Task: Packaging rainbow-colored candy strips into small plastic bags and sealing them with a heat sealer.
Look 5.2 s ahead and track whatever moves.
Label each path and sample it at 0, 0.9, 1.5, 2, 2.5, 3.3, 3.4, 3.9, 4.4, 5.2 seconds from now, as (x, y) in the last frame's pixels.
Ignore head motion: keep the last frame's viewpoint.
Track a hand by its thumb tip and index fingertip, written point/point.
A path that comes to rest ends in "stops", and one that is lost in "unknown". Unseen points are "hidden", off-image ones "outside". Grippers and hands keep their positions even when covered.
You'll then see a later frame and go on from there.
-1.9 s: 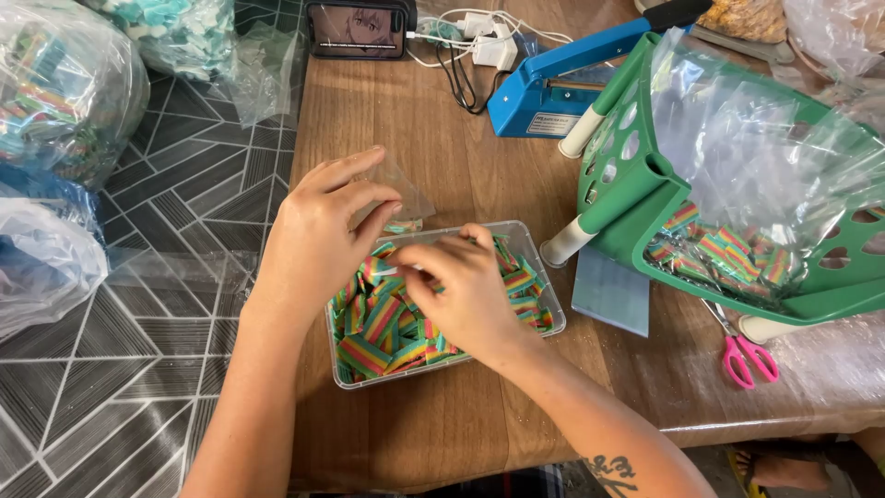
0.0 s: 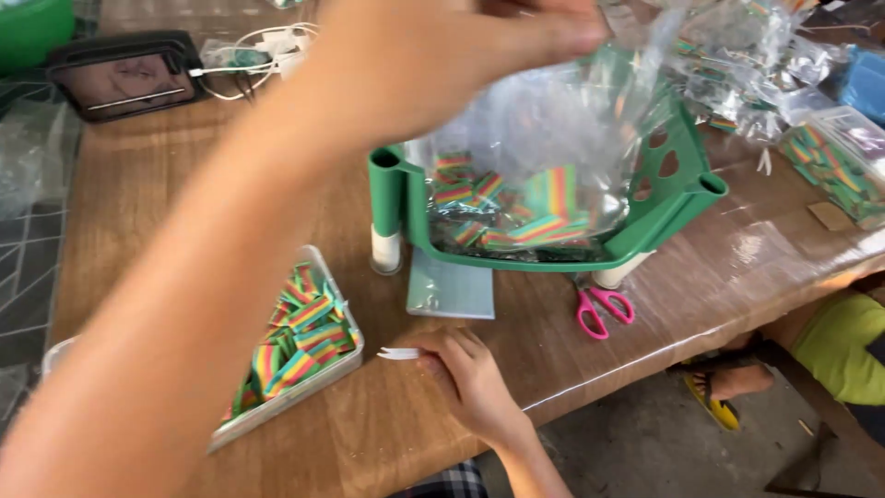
small white plastic tongs: (404, 354) (483, 325) (527, 309) (497, 303) (479, 324) (489, 299) (509, 294) (359, 330) (219, 311) (179, 303)
small clear plastic bag: hidden hidden hidden (474, 281) (466, 285) (447, 304) (419, 285) outside outside outside
right hand: (425, 354)/(412, 349) (451, 361)/(455, 363) (511, 314)/(513, 304) (479, 321)/(485, 296) (485, 325)/(457, 305) (481, 282)/(486, 273) (474, 297)/(485, 265) (375, 338)/(366, 332) (235, 295)/(230, 298) (212, 294)/(177, 304)

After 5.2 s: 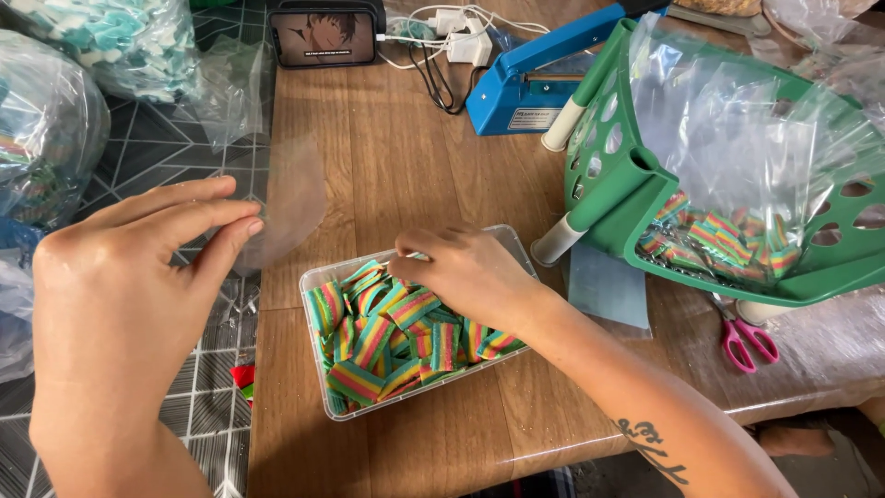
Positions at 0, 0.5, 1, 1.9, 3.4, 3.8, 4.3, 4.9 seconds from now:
small white plastic tongs: (401, 263) (393, 272) (433, 262) (518, 242) (447, 225) (489, 227) (421, 281) (423, 266)
small clear plastic bag: (288, 201) (283, 202) (314, 181) (395, 228) (423, 219) (371, 193) (353, 187) (355, 196)
rainbow candy strips: hidden hidden hidden (487, 261) (422, 241) hidden hidden hidden
left hand: (242, 216)/(243, 211) (234, 221)/(237, 214) (291, 226)/(292, 211) (391, 256)/(385, 255) (424, 268)/(414, 278) (378, 233)/(377, 222) (354, 224)/(354, 218) (355, 225)/(355, 219)
right hand: (427, 260)/(404, 263) (438, 265)/(423, 279) (414, 269)/(396, 272) (512, 244)/(506, 241) (471, 229)/(462, 219) (500, 231)/(488, 212) (441, 274)/(431, 273) (436, 268)/(436, 262)

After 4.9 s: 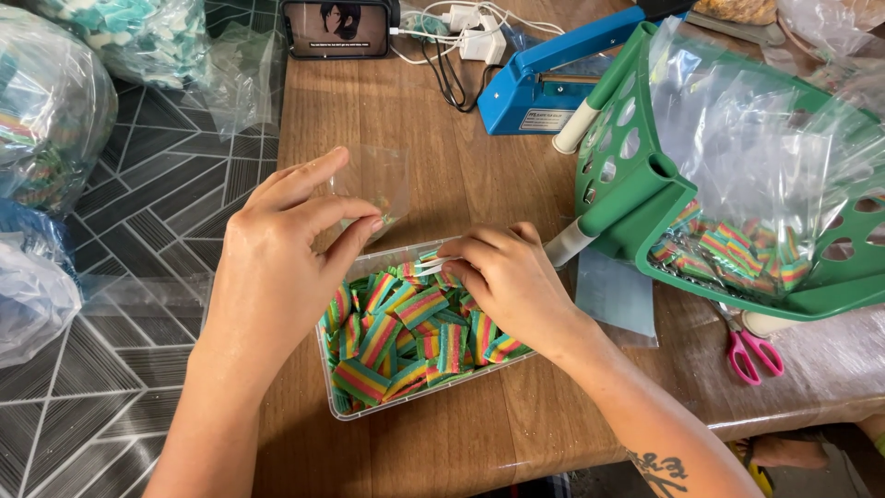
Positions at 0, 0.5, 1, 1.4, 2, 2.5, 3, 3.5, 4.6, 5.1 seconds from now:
small white plastic tongs: (433, 263) (440, 269) (426, 273) (445, 240) (454, 184) (603, 296) (615, 354) (622, 365) (709, 370) (734, 367)
small clear plastic bag: (371, 190) (371, 190) (376, 193) (378, 195) (401, 199) (384, 178) (556, 133) (811, 195) hidden hidden
rainbow candy strips: hidden hidden hidden hidden hidden (376, 209) (529, 193) (753, 237) hidden hidden
rainbow candy strip: hidden hidden (433, 260) (433, 248) (425, 190) (405, 216) (569, 189) (796, 248) hidden hidden
left hand: (369, 219)/(370, 213) (371, 220)/(370, 214) (374, 219)/(372, 213) (376, 222)/(376, 218) (393, 239)/(398, 235) (354, 117)/(352, 104) (566, 15)/(574, 3) (857, 90)/(846, 91) (682, 240)/(684, 234) (576, 334)/(585, 351)
right hand: (446, 266)/(446, 260) (461, 261)/(448, 260) (448, 259)/(438, 265) (464, 224)/(456, 231) (474, 188)/(470, 177) (618, 299)/(622, 286) (621, 363)/(623, 350) (628, 370)/(623, 358) (706, 387)/(723, 395) (723, 387)/(688, 380)

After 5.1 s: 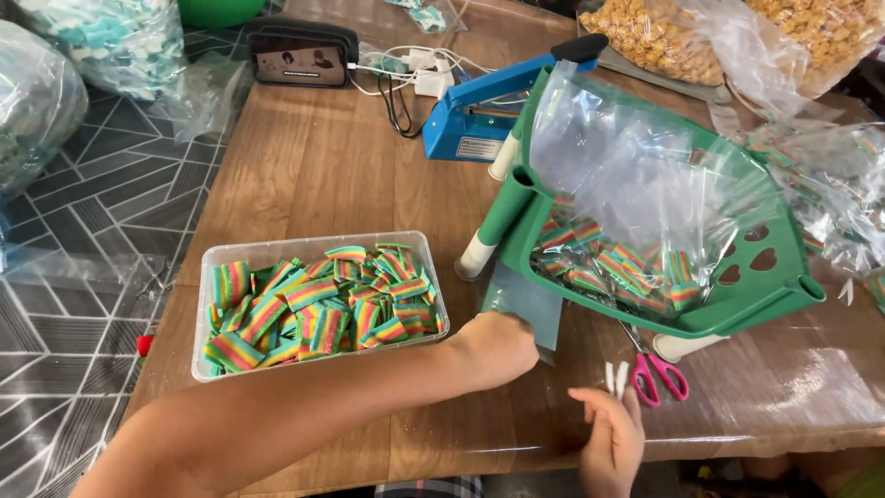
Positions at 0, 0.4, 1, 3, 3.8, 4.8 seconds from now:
small white plastic tongs: (615, 380) (574, 348) (709, 368) outside (435, 288) (403, 269)
small clear plastic bag: (523, 315) (535, 314) (569, 292) (200, 111) (278, 154) (267, 192)
left hand: (489, 348)/(496, 365) (526, 353)/(512, 322) (560, 291)/(562, 313) (199, 122)/(190, 107) (263, 181)/(272, 175) (241, 210)/(252, 222)
right hand: (605, 400)/(574, 391) (537, 372)/(539, 347) (593, 356)/(644, 335) outside (452, 305)/(437, 267) (424, 286)/(419, 269)

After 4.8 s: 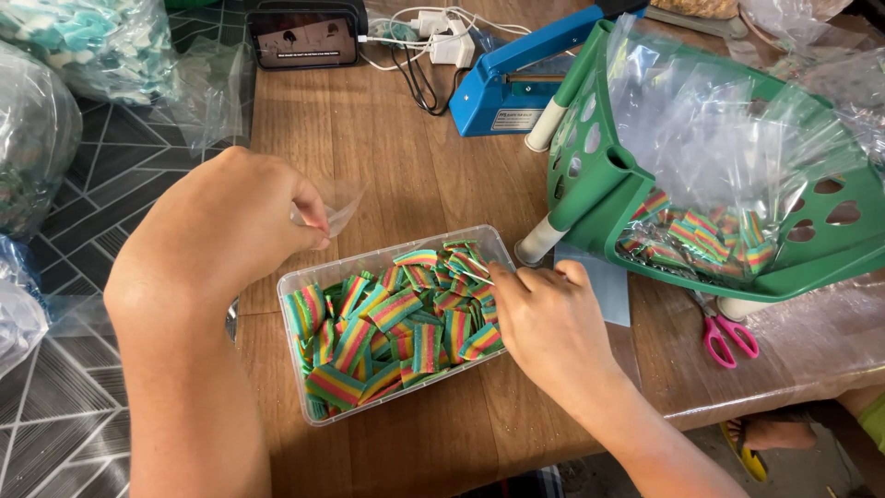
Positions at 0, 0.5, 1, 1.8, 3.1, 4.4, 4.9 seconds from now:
small white plastic tongs: (477, 271) (470, 260) (479, 251) (588, 280) (637, 290) (613, 267) (587, 354)
small clear plastic bag: (332, 210) (320, 210) (323, 193) (447, 224) (488, 257) (452, 171) (841, 161)
clump of rainbow candy strips: hidden (459, 259) (465, 253) (543, 295) (590, 300) (403, 209) hidden
left hand: (308, 236)/(319, 246) (301, 239)/(307, 241) (295, 218)/(301, 228) (426, 281)/(417, 298) (418, 321)/(437, 330) (499, 118)/(485, 127) (884, 70)/(878, 50)
right hand: (503, 287)/(494, 269) (508, 286)/(489, 269) (504, 250)/(503, 268) (610, 265)/(600, 268) (659, 287)/(653, 274) (628, 275)/(625, 254) (601, 361)/(593, 346)

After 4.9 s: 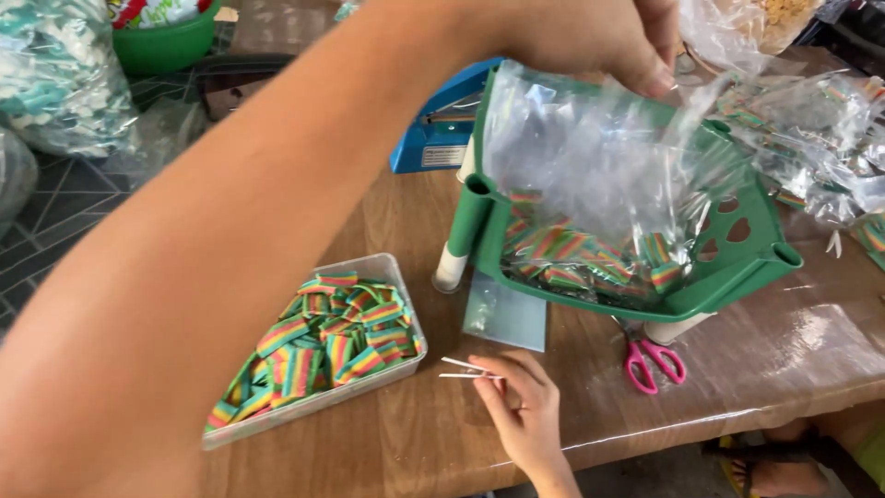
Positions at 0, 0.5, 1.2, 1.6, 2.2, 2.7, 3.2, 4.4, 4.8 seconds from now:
small white plastic tongs: (467, 369) (486, 370) (591, 367) (587, 374) (620, 365) (579, 390) (604, 445) (479, 373) (444, 382)
small clear plastic bag: (477, 394) (477, 394) (509, 379) (525, 314) (519, 389) (420, 397) (470, 436) outside (100, 221)
right hand: (480, 376)/(474, 361) (508, 381)/(503, 366) (583, 388)/(591, 381) (582, 384)/(590, 378) (612, 389)/(619, 365) (575, 422)/(560, 391) (581, 465)/(610, 435) (485, 399)/(486, 382) (455, 394)/(449, 375)

